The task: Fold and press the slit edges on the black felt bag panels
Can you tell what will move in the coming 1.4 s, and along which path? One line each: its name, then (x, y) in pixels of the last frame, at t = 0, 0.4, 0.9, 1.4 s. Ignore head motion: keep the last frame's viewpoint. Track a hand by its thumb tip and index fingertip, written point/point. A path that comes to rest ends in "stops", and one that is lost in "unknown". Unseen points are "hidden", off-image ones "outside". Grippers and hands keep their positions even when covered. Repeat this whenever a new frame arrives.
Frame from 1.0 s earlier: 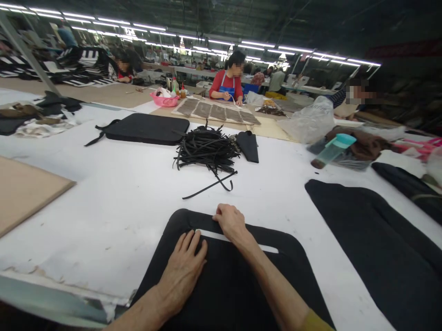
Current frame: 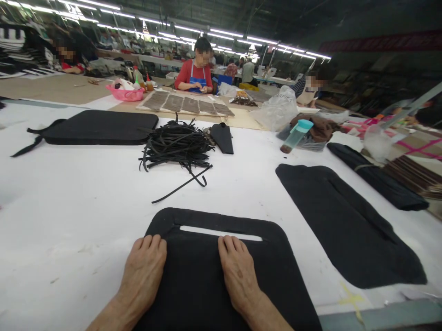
left hand: (156, 252)/(163, 256) (204, 259)/(216, 239) (210, 245)/(224, 231) (219, 241)/(236, 231)
right hand: (226, 255)/(216, 240) (233, 238)/(229, 242) (229, 230)/(231, 231) (253, 236)/(253, 235)

